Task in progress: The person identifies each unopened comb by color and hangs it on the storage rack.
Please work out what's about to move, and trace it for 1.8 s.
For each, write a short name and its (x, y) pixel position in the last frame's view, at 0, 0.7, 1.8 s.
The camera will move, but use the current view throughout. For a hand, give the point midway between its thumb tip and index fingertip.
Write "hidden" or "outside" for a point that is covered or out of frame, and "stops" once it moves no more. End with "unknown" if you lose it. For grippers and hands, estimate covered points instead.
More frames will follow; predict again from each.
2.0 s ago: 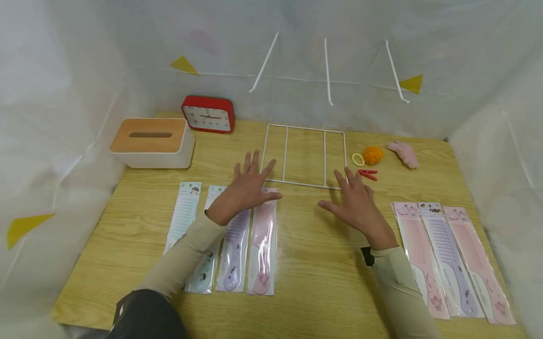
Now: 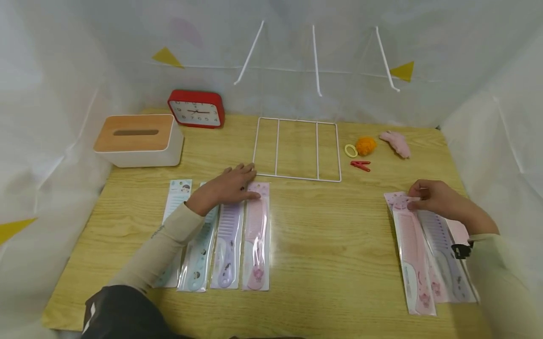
pink packaged comb: (411, 252) (380, 162) (360, 79)
right hand: (409, 202) (408, 117) (385, 40)

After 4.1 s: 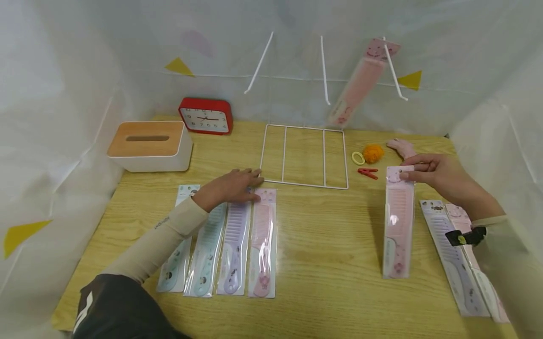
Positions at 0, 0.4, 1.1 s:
pink packaged comb: (398, 222) (383, 167) (373, 134)
right hand: (404, 171) (409, 133) (402, 93)

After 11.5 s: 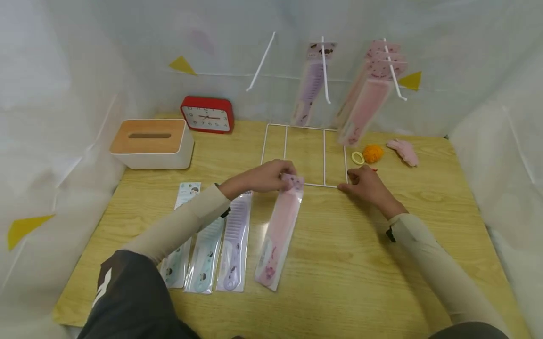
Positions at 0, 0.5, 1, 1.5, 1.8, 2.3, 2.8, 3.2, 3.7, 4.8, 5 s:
pink packaged comb: (280, 232) (366, 168) (377, 142) (370, 118) stops
purple packaged comb: (235, 240) (235, 240) (235, 240) (235, 240) (235, 240) (235, 240) (235, 240) (237, 235) (284, 189) (317, 130) hidden
left hand: (295, 184) (380, 138) (398, 104) (388, 88) (377, 97) (282, 160) (239, 193) (243, 188) (286, 150) (318, 91) unknown

